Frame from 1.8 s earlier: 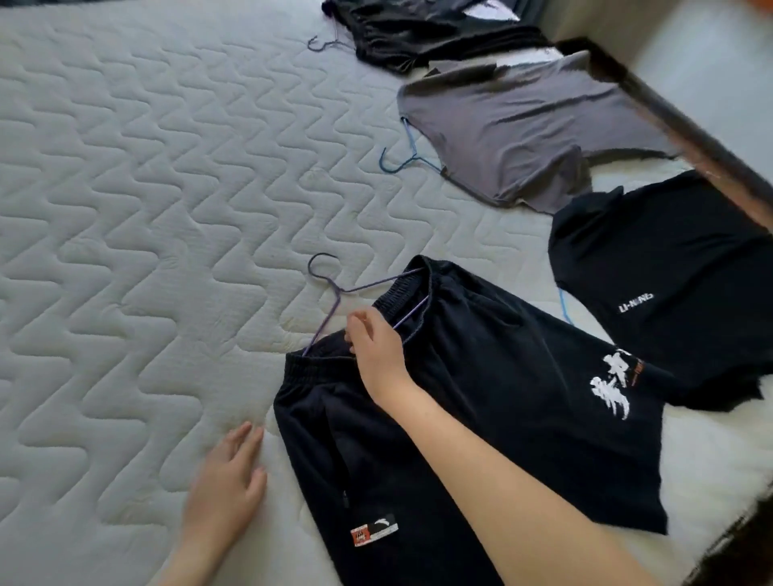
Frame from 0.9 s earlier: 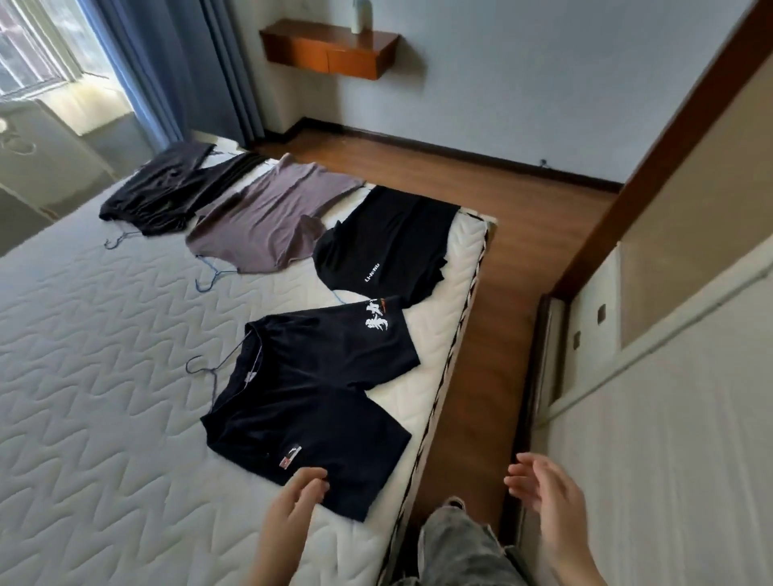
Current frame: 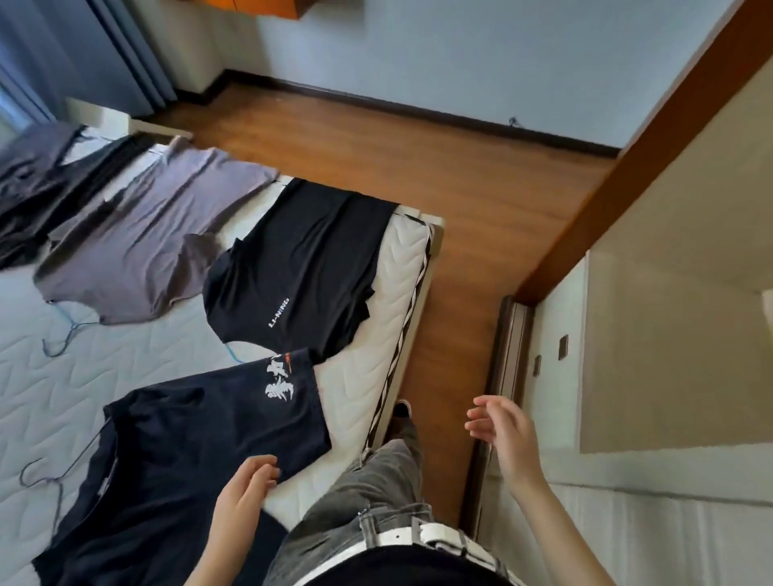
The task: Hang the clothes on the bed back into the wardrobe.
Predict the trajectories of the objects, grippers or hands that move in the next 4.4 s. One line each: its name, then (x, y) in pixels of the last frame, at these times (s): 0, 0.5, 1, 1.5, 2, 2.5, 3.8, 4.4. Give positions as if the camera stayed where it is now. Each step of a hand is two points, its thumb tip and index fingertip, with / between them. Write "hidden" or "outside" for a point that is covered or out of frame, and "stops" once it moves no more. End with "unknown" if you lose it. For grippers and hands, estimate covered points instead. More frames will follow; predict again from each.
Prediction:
black Li-Ning T-shirt on blue hanger: (302, 268) (302, 268) (302, 268) (302, 268) (302, 268) (302, 268) (302, 268) (298, 315)
left hand: (272, 468)/(283, 466) (419, 198)/(425, 206) (426, 131)/(434, 130) (407, 53)/(413, 53) (368, 28)/(370, 31) (339, 63)/(336, 58) (236, 267)/(236, 275) (235, 353)/(235, 349)
right hand: (489, 404)/(472, 406) (571, 253)/(556, 256) (543, 84)/(533, 91) (488, 21)/(483, 31) outside (291, 14)/(296, 18) (166, 266)/(167, 274) (167, 302)/(153, 316)

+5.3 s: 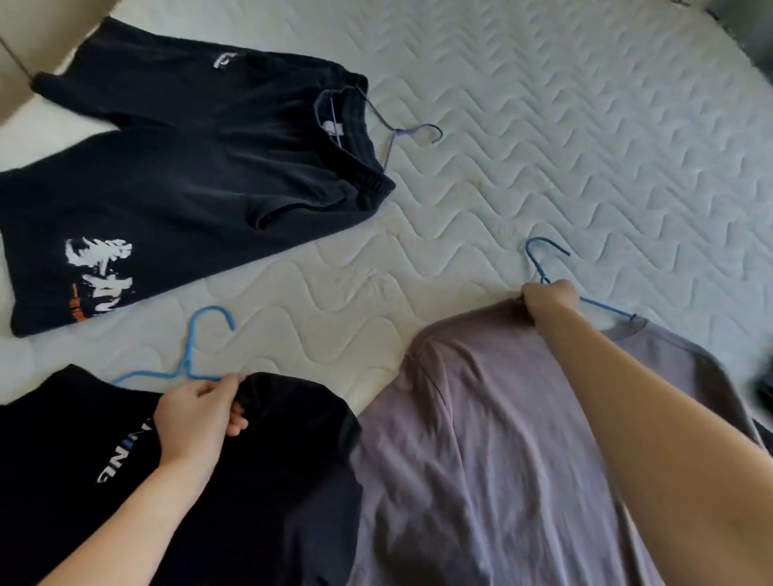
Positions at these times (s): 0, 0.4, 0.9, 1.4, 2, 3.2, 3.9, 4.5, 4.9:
black Li-Ning T-shirt on blue hanger: (205, 495) (61, 516) hidden hidden hidden hidden hidden hidden hidden
gray-mauve T-shirt on blue hanger: (543, 465) (762, 484) hidden hidden hidden hidden hidden hidden hidden
left hand: (233, 375)/(237, 403) (163, 390)/(153, 431) unknown
right hand: (529, 291)/(536, 296) (634, 382)/(621, 376) unknown

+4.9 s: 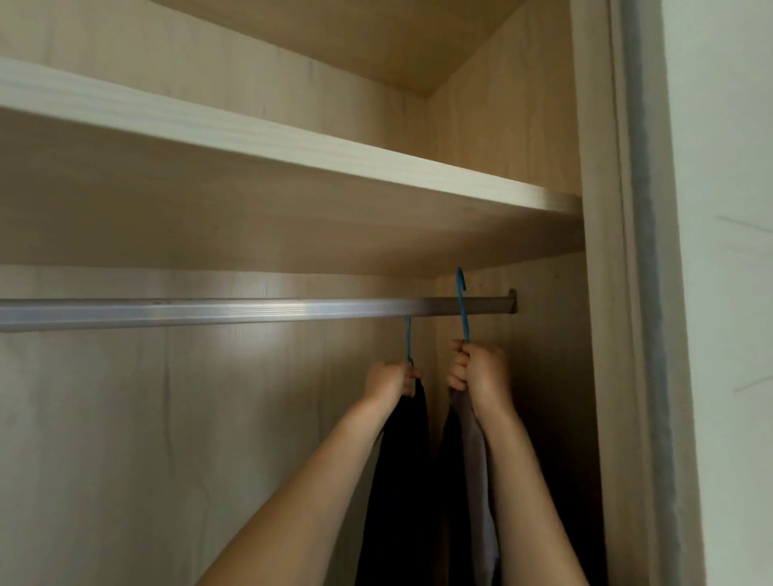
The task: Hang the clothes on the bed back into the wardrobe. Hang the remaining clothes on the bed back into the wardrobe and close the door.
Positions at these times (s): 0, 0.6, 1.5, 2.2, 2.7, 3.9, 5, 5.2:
black Li-Ning T-shirt on blue hanger: (399, 501) (406, 457) (417, 488) (410, 502) outside hidden hidden hidden
gray-mauve T-shirt on blue hanger: (469, 495) (473, 456) (498, 485) (491, 508) outside hidden hidden hidden
left hand: (405, 371)/(416, 376) (409, 344)/(419, 355) (421, 362)/(431, 371) (423, 363)/(429, 379) outside unknown
right hand: (464, 348)/(451, 348) (464, 340)/(454, 339) (485, 359)/(469, 360) (469, 371)/(458, 382) outside unknown

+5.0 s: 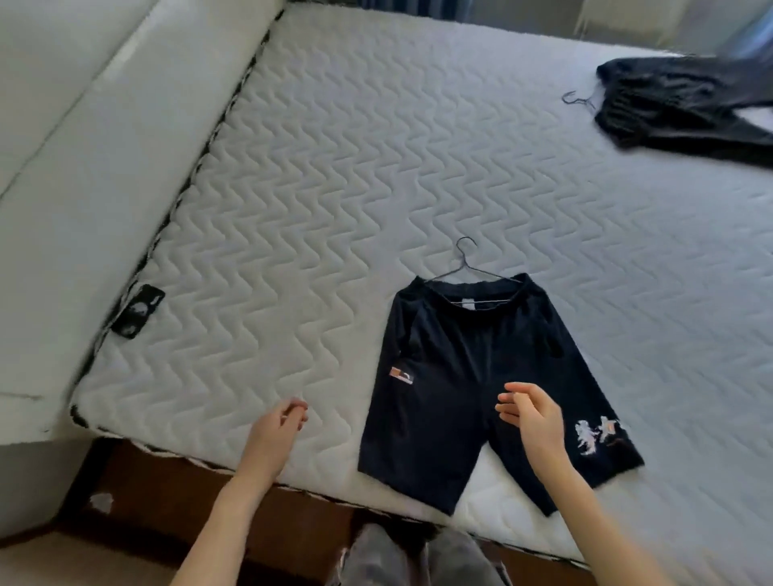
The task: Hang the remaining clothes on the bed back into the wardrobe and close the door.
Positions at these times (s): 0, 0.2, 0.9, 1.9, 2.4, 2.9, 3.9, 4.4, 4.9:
dark shorts with white print on purple hanger: (483, 375) (483, 375) (475, 364) (501, 516) outside outside outside outside outside
left hand: (302, 409)/(311, 413) (362, 330)/(368, 333) (437, 271)/(436, 273) (559, 547)/(508, 561) outside outside outside outside outside
right hand: (518, 398)/(504, 390) (520, 367)/(517, 354) (496, 363)/(506, 349) outside outside outside outside outside outside

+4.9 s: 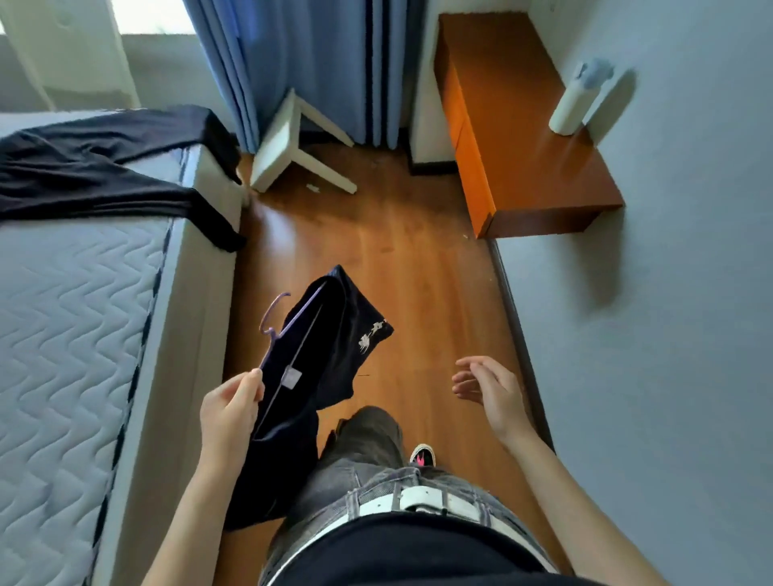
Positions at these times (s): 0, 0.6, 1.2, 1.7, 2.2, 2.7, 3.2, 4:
dark shorts with white print on purple hanger: (302, 387) (263, 181) (219, 82) (144, 104) outside outside outside outside
black long pants on purple hanger: (103, 167) (103, 167) (103, 167) (103, 167) (103, 167) (103, 167) (77, 175) (62, 88)
left hand: (260, 371)/(264, 406) (235, 173)/(238, 194) (192, 90)/(207, 100) (129, 117)/(148, 115) outside outside outside outside/(7, 85)
right hand: (476, 365)/(456, 370) (407, 167)/(396, 172) (289, 54)/(281, 57) (170, 50)/(166, 53) outside outside outside outside

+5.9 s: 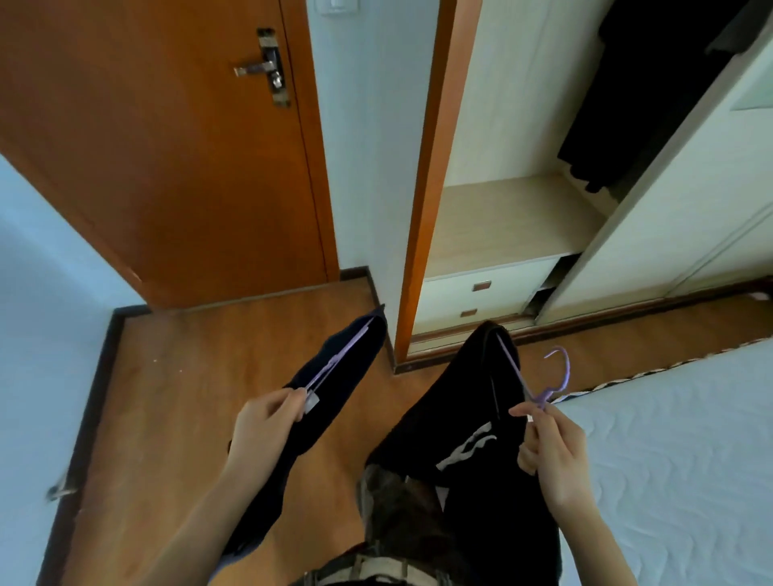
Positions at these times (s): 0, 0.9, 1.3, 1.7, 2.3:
dark shorts with white print on purple hanger: (308, 411) (534, 112) outside outside outside
black long pants on purple hanger: (483, 465) (592, 197) (631, 57) outside outside
left hand: (300, 397)/(283, 430) (525, 90)/(521, 99) outside/(575, 7) outside outside
right hand: (534, 414)/(513, 419) (642, 93)/(620, 91) outside outside outside

